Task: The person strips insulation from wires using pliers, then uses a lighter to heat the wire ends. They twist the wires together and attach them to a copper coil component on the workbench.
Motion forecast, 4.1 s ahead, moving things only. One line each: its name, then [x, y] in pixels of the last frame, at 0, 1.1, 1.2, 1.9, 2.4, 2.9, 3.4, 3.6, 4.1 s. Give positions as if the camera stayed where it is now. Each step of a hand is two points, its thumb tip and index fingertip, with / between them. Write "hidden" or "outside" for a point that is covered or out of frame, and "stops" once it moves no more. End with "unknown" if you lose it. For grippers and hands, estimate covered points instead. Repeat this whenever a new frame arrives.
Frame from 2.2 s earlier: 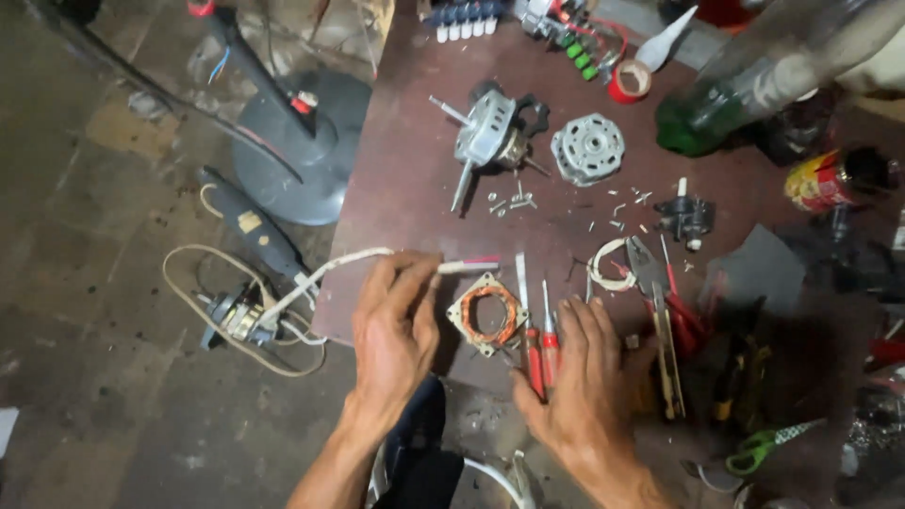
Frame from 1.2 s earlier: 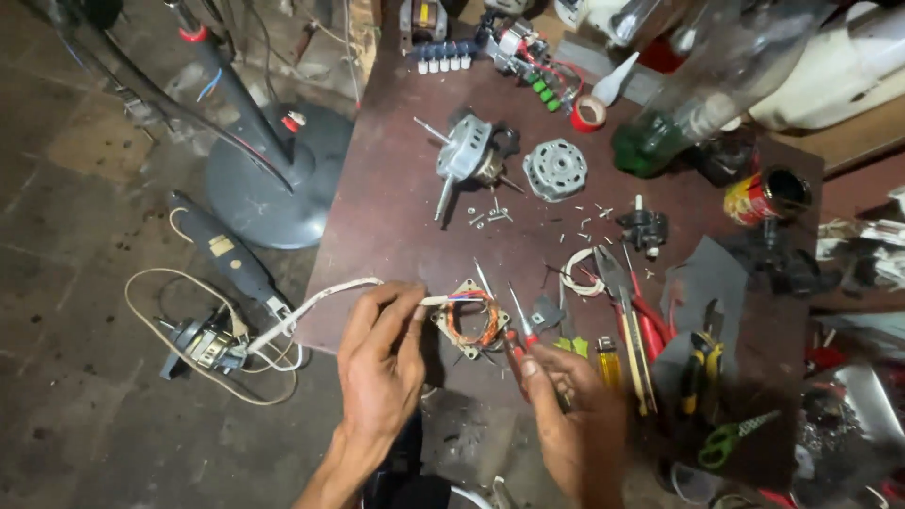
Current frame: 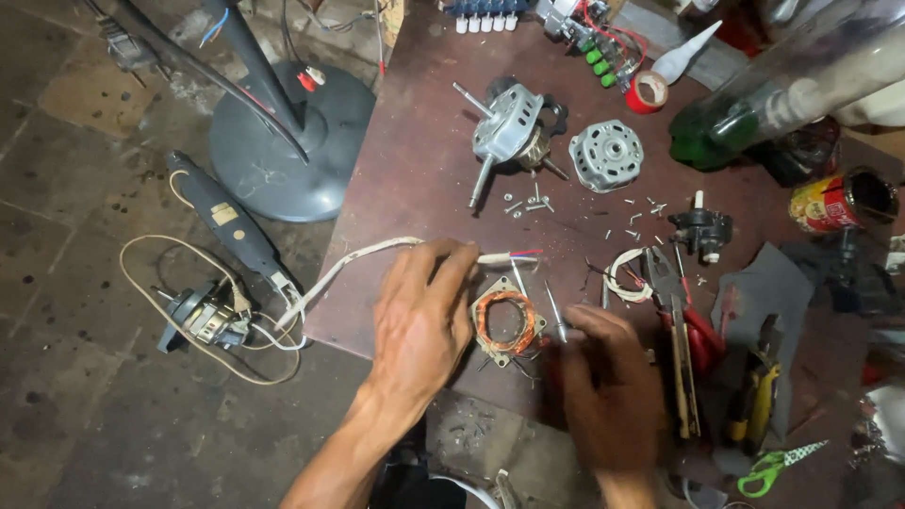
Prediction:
copper coil stator: [505, 321] [508, 322] [507, 322] [484, 313] [481, 302] [491, 316] [489, 313] [486, 310] [469, 307]
left hand: [460, 278]/[471, 247] [513, 376]/[479, 279] [511, 371]/[474, 279] [500, 356]/[430, 281] [505, 338]/[436, 304] [510, 366]/[446, 349] [513, 360]/[440, 332] [510, 352]/[436, 335] [487, 350]/[421, 336]
right hand: [571, 339]/[567, 315] [558, 377]/[567, 349] [557, 375]/[568, 350] [563, 398]/[567, 363] [533, 390]/[546, 366] [509, 366]/[517, 368] [520, 370]/[523, 370] [533, 386]/[534, 377] [553, 364]/[547, 347]

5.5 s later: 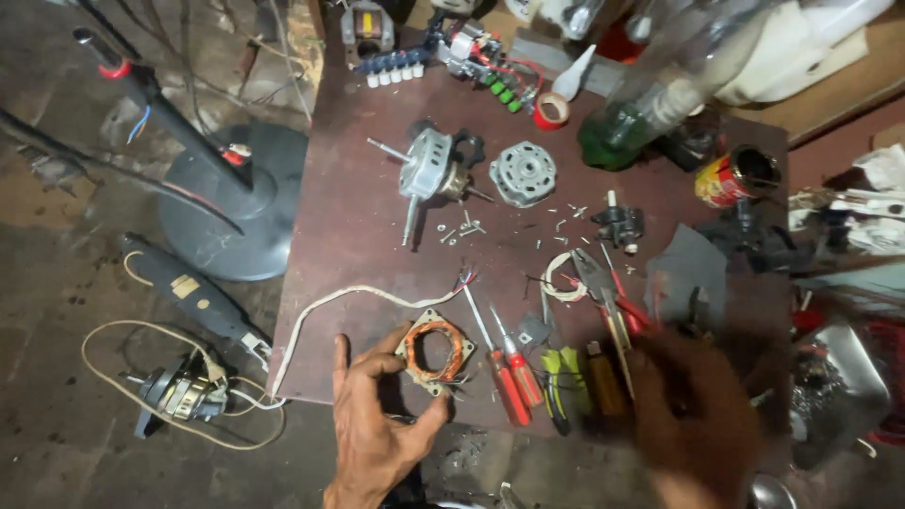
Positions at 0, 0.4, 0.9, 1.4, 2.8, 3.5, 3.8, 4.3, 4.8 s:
left hand: [444, 394]/[402, 371] [433, 406]/[392, 337] [292, 465]/[223, 444] outside outside outside outside outside outside
right hand: [644, 362]/[650, 340] [758, 340]/[748, 306] [766, 408]/[758, 388] [564, 396]/[571, 368] outside outside outside outside outside

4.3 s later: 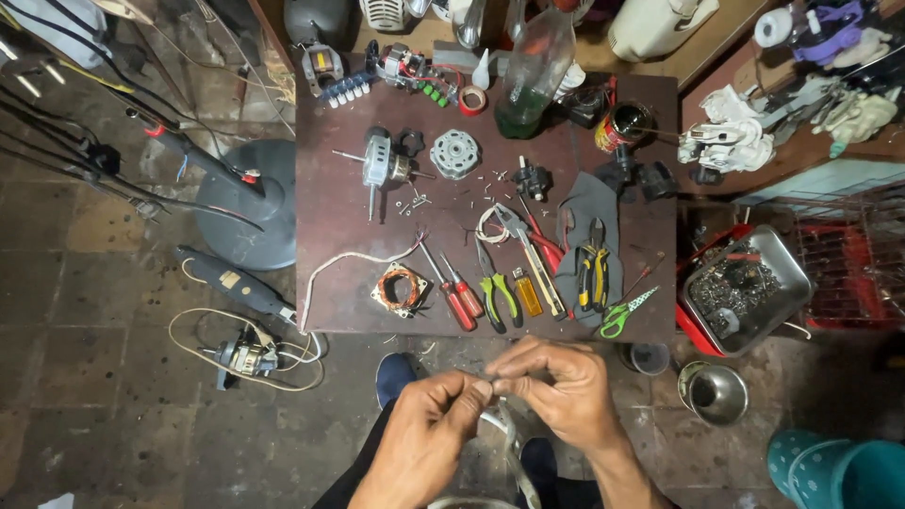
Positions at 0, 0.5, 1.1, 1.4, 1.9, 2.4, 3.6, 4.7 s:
yellow lighter: [527, 293] [527, 293] [527, 293] [527, 293] [520, 277] [534, 305] [543, 375] [519, 395]
short thin wire piece: [489, 378] [484, 375] [491, 350] [481, 359] [467, 339] [481, 359] [488, 361] [465, 357]
left hand: [487, 381]/[470, 427] [483, 385]/[480, 421] [488, 368]/[491, 367] [468, 360]/[483, 381] [458, 352]/[468, 361] [462, 373]/[479, 381] [480, 372]/[478, 382] [451, 364]/[467, 378]
right hand: [491, 385]/[500, 379] [491, 389]/[484, 376] [502, 346]/[502, 332] [525, 308]/[522, 290] [533, 306]/[527, 289] [519, 317]/[511, 301] [495, 369]/[496, 356] [500, 366]/[487, 351]

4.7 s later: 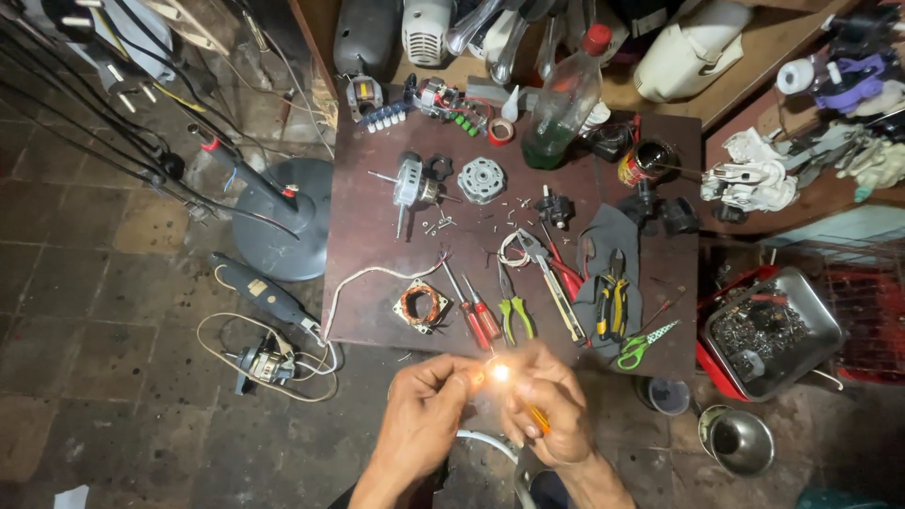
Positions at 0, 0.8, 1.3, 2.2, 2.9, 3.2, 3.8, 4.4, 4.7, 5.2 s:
yellow lighter: [534, 413] [536, 403] [533, 406] [533, 400] [536, 400] [536, 400] [532, 403] [533, 403] [534, 403] [523, 335]
left hand: [470, 376]/[485, 392] [491, 376]/[497, 394] [484, 379]/[497, 396] [489, 382]/[493, 367] [487, 380]/[492, 364] [487, 379]/[498, 357] [482, 375]/[493, 364] [482, 377]/[496, 361] [479, 382]/[498, 355] [474, 372]/[482, 367]
right hand: [517, 383]/[505, 368] [523, 378]/[517, 364] [519, 380]/[513, 365] [524, 374]/[518, 361] [526, 376]/[519, 361] [527, 376]/[519, 361] [523, 379]/[516, 362] [522, 378]/[515, 363] [523, 379]/[515, 363] [522, 334]/[528, 315]

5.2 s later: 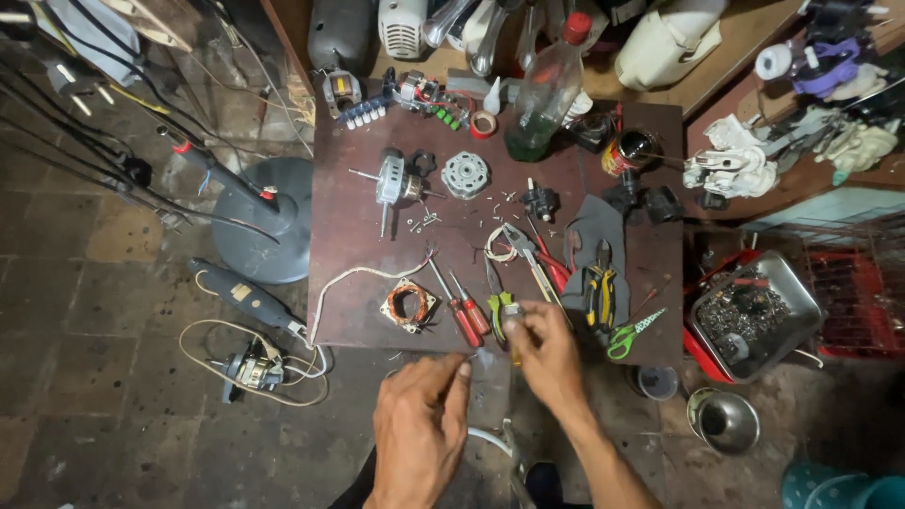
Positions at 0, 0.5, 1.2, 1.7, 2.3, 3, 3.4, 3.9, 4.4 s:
yellow lighter: [513, 331] [543, 317] stops
yellow and black pliers: [601, 287] [604, 273] [627, 280] [486, 387] [492, 378] [548, 362] [525, 392] [505, 389] [506, 396]
short thin wire piece: [472, 355] [468, 354] [450, 341] [441, 350] [451, 352] [467, 342] [443, 342] [445, 353] [453, 359]
left hand: [465, 372]/[473, 366] [460, 371]/[468, 368] [447, 357]/[446, 350] [447, 366]/[434, 370] [456, 362]/[436, 380] [458, 365]/[464, 377] [438, 357]/[449, 369] [436, 372]/[444, 391] [440, 379]/[447, 397]
right hand: [512, 330]/[518, 310] [567, 294]/[591, 285] [604, 289]/[599, 291] [481, 404]/[469, 361] [498, 388]/[486, 363] [550, 377]/[543, 381] [527, 402]/[518, 393] [495, 405]/[488, 374] [493, 410]/[486, 366]

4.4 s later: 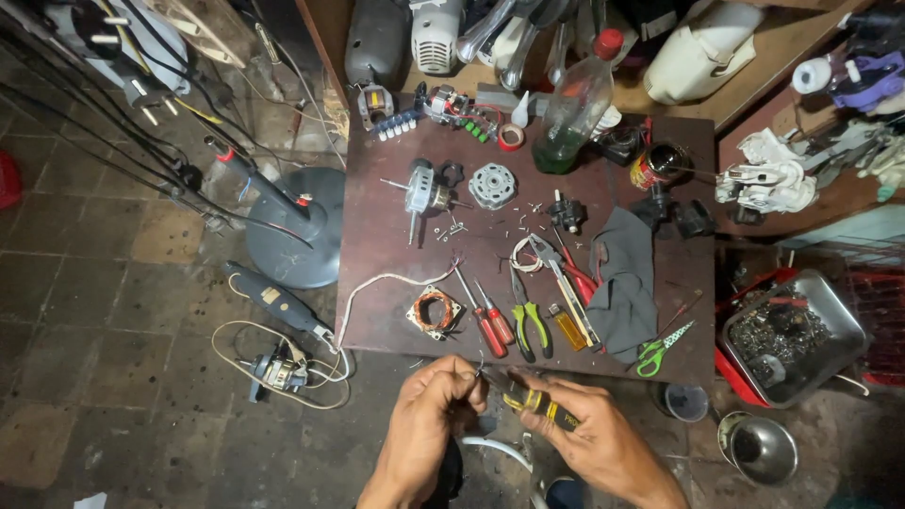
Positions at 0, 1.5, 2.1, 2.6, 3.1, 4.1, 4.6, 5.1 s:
yellow and black pliers: [534, 402] [641, 319] [635, 314] [632, 313] [630, 312] [625, 320] stops
short thin wire piece: [481, 363] [484, 361] [486, 362] [479, 358] [464, 350] [477, 364] [473, 362] [487, 369]
left hand: [467, 383]/[473, 401] [476, 379]/[472, 401] [480, 375]/[491, 389] [484, 374]/[478, 355] [468, 366]/[465, 357] [484, 380]/[453, 357] [468, 365]/[481, 366] [488, 376]/[492, 378]
right hand: [518, 417]/[512, 373] [632, 334]/[627, 334] [626, 322]/[631, 314] [615, 321]/[637, 302] [613, 324]/[639, 301] [658, 339]/[679, 357] [657, 346]/[664, 358] [617, 330]/[621, 311]

